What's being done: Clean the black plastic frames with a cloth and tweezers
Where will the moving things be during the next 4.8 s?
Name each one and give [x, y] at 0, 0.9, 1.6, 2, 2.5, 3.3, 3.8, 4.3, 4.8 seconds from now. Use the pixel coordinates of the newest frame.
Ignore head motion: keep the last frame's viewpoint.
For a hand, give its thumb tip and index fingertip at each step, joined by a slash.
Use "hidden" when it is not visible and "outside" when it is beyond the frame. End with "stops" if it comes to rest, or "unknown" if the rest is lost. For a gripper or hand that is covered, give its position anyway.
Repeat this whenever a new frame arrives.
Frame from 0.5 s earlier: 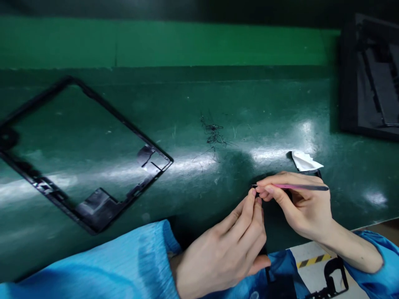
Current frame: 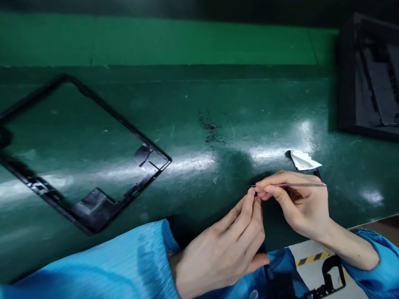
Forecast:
pink-handled tweezers: [292, 184] [293, 184] [292, 184] [302, 179] [300, 171] [300, 170] [299, 169] [300, 170] [304, 171]
black plastic frame: [296, 233] [296, 233] [296, 233] [296, 232] [305, 236] stops
left hand: [271, 258]/[261, 211] [272, 257]/[261, 211] [272, 256]/[262, 212] [272, 252]/[263, 212] [250, 180]/[253, 176] [251, 176]/[254, 176] [249, 176]/[254, 183] [247, 181]/[252, 189] [236, 175]/[237, 192]
right hand: [268, 186]/[257, 189] [269, 183]/[258, 185] [268, 184]/[258, 187] [274, 180]/[267, 181] [280, 168]/[269, 168] [280, 164]/[268, 167] [279, 164]/[267, 167] [280, 167]/[268, 171] [284, 168]/[272, 176]

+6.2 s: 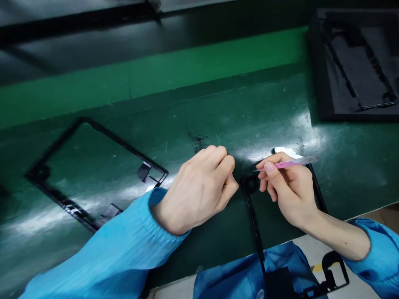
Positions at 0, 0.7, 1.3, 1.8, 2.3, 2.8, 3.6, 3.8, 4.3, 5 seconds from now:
pink-handled tweezers: [287, 164] [278, 174] [275, 177] stops
black plastic frame: [292, 228] [286, 226] stops
left hand: [228, 165]/[228, 177] [254, 216]/[249, 199] stops
right hand: [267, 162]/[258, 174] [257, 176]/[249, 177] [255, 179]/[246, 181] stops

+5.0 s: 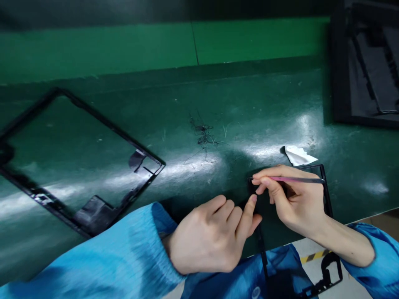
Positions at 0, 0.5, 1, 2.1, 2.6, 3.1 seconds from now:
pink-handled tweezers: [287, 179] [287, 179] [287, 178] [301, 158] [310, 157] outside
black plastic frame: [294, 229] [294, 229] [294, 229] [309, 237] [315, 240] [316, 256]
left hand: [258, 218]/[253, 200] [259, 217]/[255, 199] [258, 216]/[254, 198] [251, 170]/[250, 176] [233, 156]/[236, 164] [250, 167]/[248, 170]
right hand: [265, 179]/[255, 180] [264, 179]/[254, 181] [264, 179]/[254, 182] [293, 151]/[276, 159] [296, 152]/[280, 160] outside

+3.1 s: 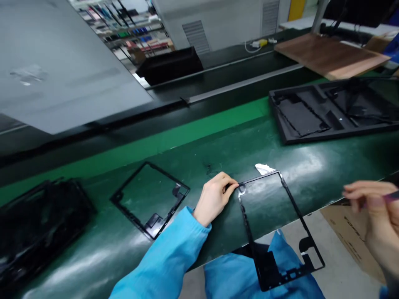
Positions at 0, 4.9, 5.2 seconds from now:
pink-handled tweezers: [388, 198] [327, 197] [282, 170]
black plastic frame: [274, 224] [247, 212] [239, 206]
left hand: [236, 183]/[237, 186] [221, 202]/[230, 202] [216, 198]/[220, 191]
right hand: [372, 197]/[354, 201] [310, 200]/[306, 199] [275, 170]/[277, 170]

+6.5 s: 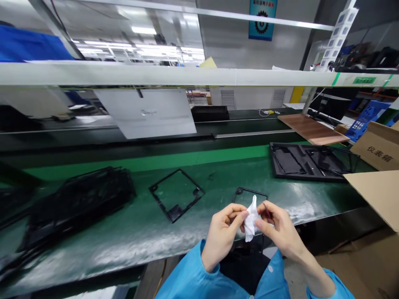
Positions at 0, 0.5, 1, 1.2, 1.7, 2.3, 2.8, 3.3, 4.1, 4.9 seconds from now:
pink-handled tweezers: [267, 214] [269, 214] [248, 205] [241, 209] [264, 220] [254, 219] [248, 234] [255, 246] [264, 262] hidden
white cleaning cloth: [251, 219] [246, 232] [202, 220] [196, 223] [211, 229] [232, 223] [233, 229] [239, 226] [272, 260] [252, 184]
black plastic frame: [251, 208] [251, 208] [251, 208] [251, 208] [251, 208] [251, 208] [251, 208] [251, 208] [247, 232] [259, 206]
left hand: [250, 211]/[248, 217] [227, 208]/[225, 214] [204, 222]/[214, 222] [210, 232]/[213, 221] [214, 226]/[217, 236] [229, 230]/[242, 225] [237, 233]/[239, 239] [238, 237]/[245, 240] [241, 195]/[239, 195] [237, 228]/[240, 188]
right hand: [254, 217]/[257, 218] [265, 222]/[271, 230] [232, 210]/[238, 212] [224, 215]/[225, 208] [269, 205]/[254, 222] [252, 214]/[248, 221] [257, 230]/[251, 221] [243, 238]/[235, 224] [274, 265]/[267, 266] [267, 197]/[259, 193]

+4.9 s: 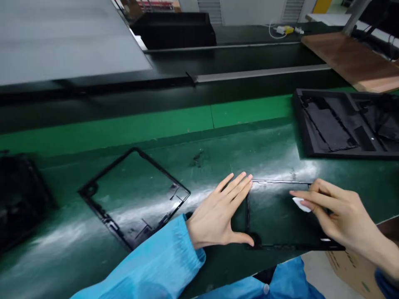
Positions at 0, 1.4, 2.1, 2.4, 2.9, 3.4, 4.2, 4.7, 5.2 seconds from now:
white cleaning cloth: [302, 204] [248, 210] [248, 222] [247, 221] [248, 232] [248, 239] [248, 232] [248, 224] [250, 219]
left hand: [254, 245]/[256, 182] [256, 248]/[251, 180] [256, 255]/[253, 182] [258, 254]/[254, 181] [258, 252]/[253, 181] [260, 261]/[259, 193] [260, 266]/[260, 193] [261, 267]/[258, 193] [261, 260]/[258, 192]
right hand: [307, 201]/[293, 194] [259, 210]/[255, 216] [256, 225]/[257, 234] [256, 224]/[258, 233] [255, 229]/[260, 237] [259, 233]/[258, 243] [258, 230]/[260, 240] [262, 222]/[258, 230] [268, 213]/[258, 219]

